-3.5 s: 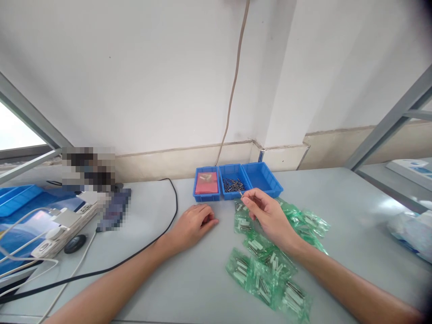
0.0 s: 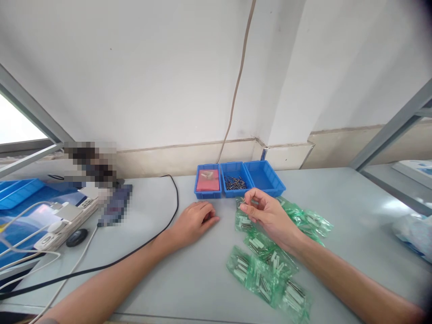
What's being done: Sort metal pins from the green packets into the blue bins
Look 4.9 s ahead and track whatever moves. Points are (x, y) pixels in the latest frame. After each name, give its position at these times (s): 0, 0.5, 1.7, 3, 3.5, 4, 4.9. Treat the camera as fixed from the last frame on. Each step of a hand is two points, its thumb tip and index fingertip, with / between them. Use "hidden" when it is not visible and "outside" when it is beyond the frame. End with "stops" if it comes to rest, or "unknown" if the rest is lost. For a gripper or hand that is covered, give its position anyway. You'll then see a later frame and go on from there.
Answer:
small metal pin: (243, 202) (242, 202) (241, 199) (242, 192) (242, 195) stops
right hand: (241, 203)/(249, 205) (240, 204)/(249, 205) (242, 202)/(250, 205) (245, 197)/(243, 197) (244, 199)/(246, 200) stops

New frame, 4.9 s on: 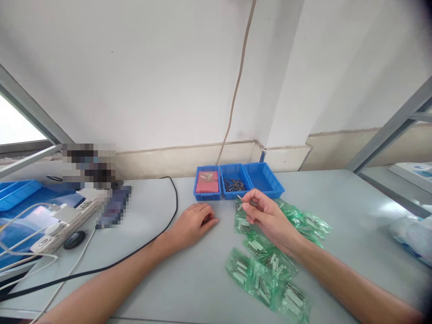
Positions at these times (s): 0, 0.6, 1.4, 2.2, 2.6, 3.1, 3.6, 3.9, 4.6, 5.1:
small metal pin: hidden hidden hidden hidden hidden hidden hidden hidden (210, 224) (217, 218)
left hand: (217, 220)/(210, 222) (216, 220)/(210, 222) (216, 220)/(210, 222) (216, 220)/(210, 221) (216, 220)/(210, 222) (217, 220)/(210, 222) (217, 220)/(211, 222) (217, 220)/(210, 222) (205, 230)/(213, 225) (213, 220)/(216, 214)
right hand: (243, 202)/(245, 204) (243, 202)/(246, 203) (249, 193)/(250, 208) (242, 200)/(246, 205) (246, 195)/(244, 201) (242, 201)/(244, 204) (248, 192)/(249, 201) (246, 193)/(242, 193) (237, 211)/(234, 214) (236, 215)/(235, 223)

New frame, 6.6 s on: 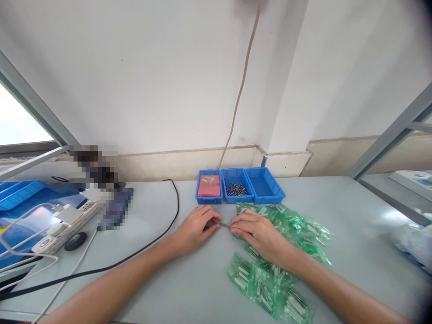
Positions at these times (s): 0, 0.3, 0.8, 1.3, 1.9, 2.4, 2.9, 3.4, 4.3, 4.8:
small metal pin: (225, 225) (225, 225) (226, 228) (230, 228) (234, 208) (238, 211) (237, 206) (242, 208) (244, 199) (236, 206)
small metal pin: hidden hidden hidden (218, 236) (227, 232) (225, 237) (222, 224) stops
left hand: (219, 225)/(220, 223) (220, 226)/(223, 221) (220, 226)/(220, 227) (221, 226)/(221, 228) (223, 237)/(223, 230) (224, 239)/(224, 236) (219, 225)/(216, 227) stops
right hand: (233, 229)/(228, 234) (232, 231)/(229, 235) (232, 231)/(232, 232) (234, 230)/(230, 231) (245, 210)/(236, 212) (245, 208)/(239, 210) (244, 209)/(239, 210) (241, 212)/(244, 212) (247, 202)/(243, 205) (247, 210)/(239, 210)

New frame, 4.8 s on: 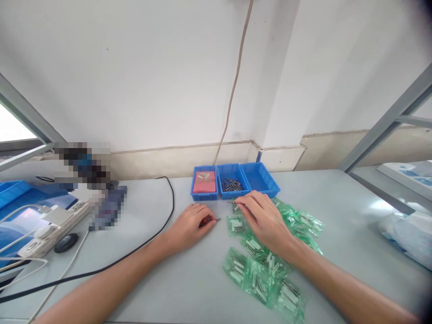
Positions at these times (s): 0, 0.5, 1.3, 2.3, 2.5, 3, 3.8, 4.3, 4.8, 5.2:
small metal pin: (231, 202) (239, 195) (237, 202) (239, 199) (240, 199) (246, 188) hidden hidden hidden hidden
right hand: (242, 205)/(234, 205) (243, 198)/(240, 198) (244, 204)/(238, 204) (241, 198)/(241, 203) (242, 198)/(244, 205) (249, 191)/(250, 193) (248, 195)/(243, 188) (234, 216)/(227, 219) (227, 236)/(218, 234) (228, 236)/(217, 234)

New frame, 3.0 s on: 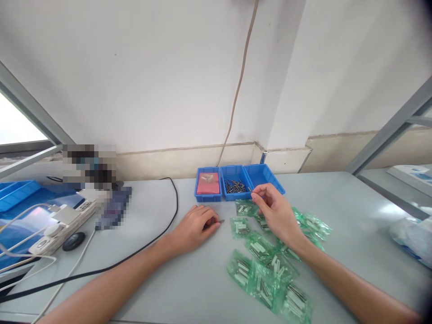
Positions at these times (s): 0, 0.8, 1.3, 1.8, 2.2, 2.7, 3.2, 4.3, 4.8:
small metal pin: (221, 221) (221, 223) (222, 225) (222, 228) (222, 228) (225, 230) (228, 215) (240, 205) (238, 207)
right hand: (253, 193)/(254, 195) (252, 197)/(247, 190) (238, 218)/(232, 221) (231, 238)/(222, 237) (232, 239)/(221, 237) (232, 233)/(224, 235) (239, 217)/(233, 218) (245, 208)/(238, 207) (242, 210)/(238, 207)

